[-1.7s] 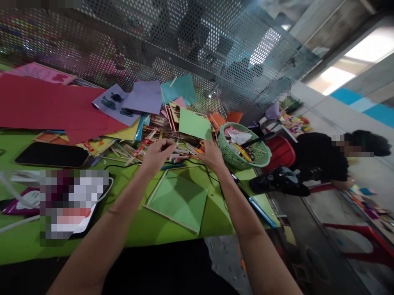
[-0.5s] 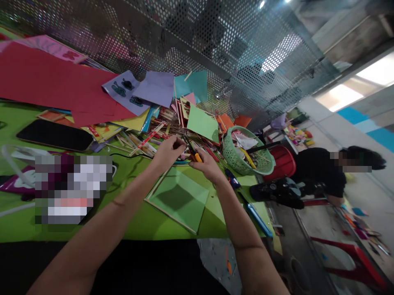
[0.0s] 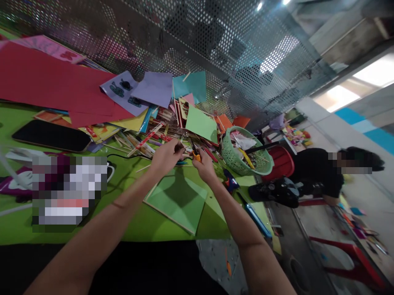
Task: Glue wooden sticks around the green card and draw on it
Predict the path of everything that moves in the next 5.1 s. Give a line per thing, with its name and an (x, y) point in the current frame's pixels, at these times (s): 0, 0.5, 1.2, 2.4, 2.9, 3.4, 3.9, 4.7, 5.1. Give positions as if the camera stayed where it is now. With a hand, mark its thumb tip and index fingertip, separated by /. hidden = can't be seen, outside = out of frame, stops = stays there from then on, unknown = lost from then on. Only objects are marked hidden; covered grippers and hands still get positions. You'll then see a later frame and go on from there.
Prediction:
green card edged with sticks: (177, 200) (177, 200) (177, 200) (182, 195) stops
thin wooden stick: (165, 159) (162, 153) (182, 158) (192, 177) (189, 178) stops
left hand: (184, 150)/(183, 151) (181, 146)/(182, 148) (186, 163)/(197, 156) (156, 185)/(152, 188) (156, 189)/(156, 189) (159, 185)/(161, 177) (159, 184)/(161, 175) stops
right hand: (193, 162)/(191, 158) (197, 154)/(200, 143) (194, 164)/(192, 167) (208, 187)/(205, 188) (207, 184)/(204, 184) (206, 181)/(203, 182) (205, 179)/(200, 179) (209, 180)/(206, 181) (209, 179)/(205, 181)

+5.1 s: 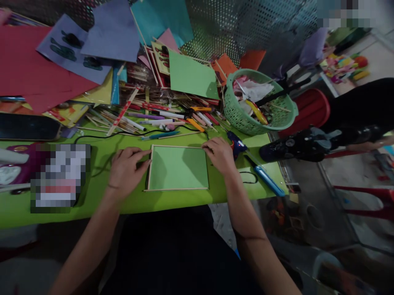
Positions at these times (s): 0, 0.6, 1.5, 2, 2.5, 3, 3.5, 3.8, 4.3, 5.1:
orange-handled cutters: (195, 124) (195, 124) (195, 124) (195, 124) (195, 124) (194, 114) (182, 121) stops
thin wooden stick: (180, 147) (181, 146) (177, 147) (173, 137) (155, 123) (150, 117) (156, 122) (155, 122) (155, 123) (154, 125)
left hand: (148, 159)/(150, 151) (147, 159)/(149, 151) (148, 161)/(150, 152) (160, 147)/(165, 135) (159, 122)/(163, 123) (154, 117)/(161, 118) (161, 122)/(170, 121) (161, 121)/(169, 121) (162, 122)/(170, 123) (161, 124)/(169, 127)
right hand: (206, 147)/(202, 149) (212, 142)/(208, 143) (202, 148)/(200, 149) (202, 144)/(201, 147) (192, 123)/(192, 107) (192, 115)/(194, 106) (175, 131)/(171, 116) (173, 131)/(169, 116) (174, 131)/(169, 122) (175, 131)/(173, 127)

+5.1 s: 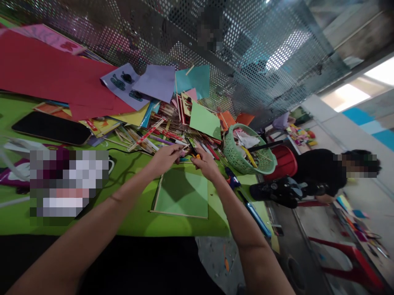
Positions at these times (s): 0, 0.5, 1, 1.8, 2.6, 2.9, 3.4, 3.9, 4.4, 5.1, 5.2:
orange-handled cutters: (195, 152) (193, 152) (194, 151) (194, 153) (196, 153) (195, 153) (195, 154) (199, 146) (203, 153) stops
thin wooden stick: (177, 151) (176, 151) (177, 151) (177, 153) (179, 155) (179, 154) (178, 155) (176, 149) (183, 162) (186, 172) (186, 172)
left hand: (183, 151)/(186, 154) (181, 151)/(180, 154) (182, 149)/(180, 155) (182, 151)/(179, 158) (185, 152)/(179, 163) (184, 151)/(178, 162) (185, 151)/(179, 161) (179, 150)/(182, 152) (184, 165)/(194, 158) (174, 161)/(172, 162) (173, 162)/(171, 162)
right hand: (191, 159)/(188, 155) (190, 159)/(187, 155) (188, 158)/(184, 153) (190, 160)/(186, 154) (190, 160)/(186, 154) (190, 160)/(185, 154) (189, 160)/(186, 154) (194, 147)/(199, 137) (192, 168)/(190, 170) (203, 175)/(199, 176) (202, 175)/(198, 176)

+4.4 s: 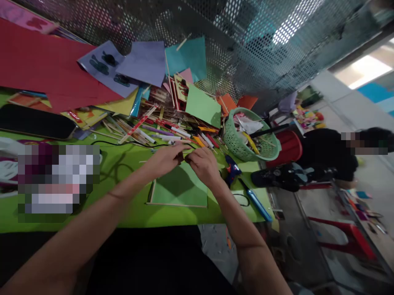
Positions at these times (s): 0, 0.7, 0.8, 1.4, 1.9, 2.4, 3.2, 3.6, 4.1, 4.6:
green card edged with sticks: (180, 185) (180, 185) (180, 185) (180, 185) (180, 185) (180, 185) (177, 181) (190, 194) (173, 190) (164, 186)
thin wooden stick: (179, 152) (183, 163) (182, 163) (183, 164) (185, 163) (183, 162) (201, 150) stops
left hand: (180, 156)/(190, 148) (168, 152)/(167, 153) (167, 153)/(166, 154) (168, 159)/(168, 161) (169, 159)/(168, 159) (170, 154)/(168, 154) (189, 205)/(193, 207) (167, 211)/(175, 216) (157, 182)/(161, 175) (170, 162)/(175, 163)
right hand: (188, 158)/(187, 160) (201, 165)/(197, 166) (200, 165)/(196, 166) (198, 164)/(195, 165) (211, 159)/(207, 159) (202, 164)/(200, 166) (214, 158)/(210, 156) (214, 158)/(211, 158) (241, 175)/(240, 171) (228, 174)/(237, 173)

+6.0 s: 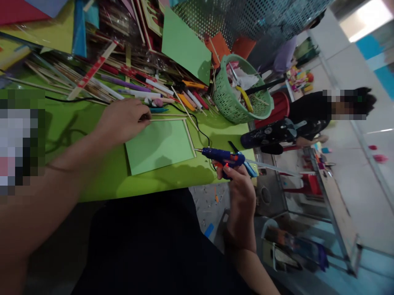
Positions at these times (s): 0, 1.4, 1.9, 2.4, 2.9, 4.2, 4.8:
blue hot glue gun: (223, 157) (221, 165) (222, 164) (221, 164) (219, 164) (215, 166) (215, 166)
right hand: (223, 167)/(218, 168) (217, 171)/(220, 173) (218, 170)/(220, 172) (216, 170)/(219, 174) (215, 171)/(218, 174) stops

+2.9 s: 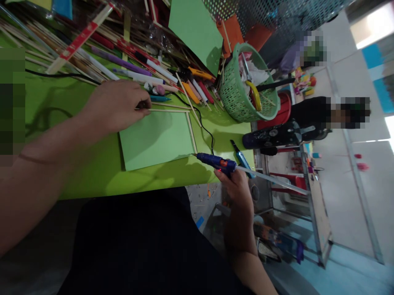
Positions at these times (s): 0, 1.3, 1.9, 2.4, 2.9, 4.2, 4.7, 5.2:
green card edged with sticks: (157, 139) (157, 139) (157, 139) (157, 139) (157, 139) (157, 139) (158, 141) (155, 153)
blue hot glue gun: (218, 163) (214, 165) (214, 165) (215, 164) (212, 164) (213, 164) (222, 162) (229, 160)
left hand: (147, 109)/(144, 109) (148, 109)/(144, 108) (147, 109)/(145, 108) (149, 110)/(145, 108) (148, 110)/(145, 108) (148, 109)/(145, 108) (144, 109)/(141, 111) (146, 126)/(140, 123)
right hand: (216, 170)/(219, 174) (212, 172)/(216, 176) (213, 171)/(216, 175) (213, 172)/(219, 176) (211, 172)/(214, 173) (210, 171)/(215, 174) (218, 169)/(221, 172) (225, 167)/(226, 173)

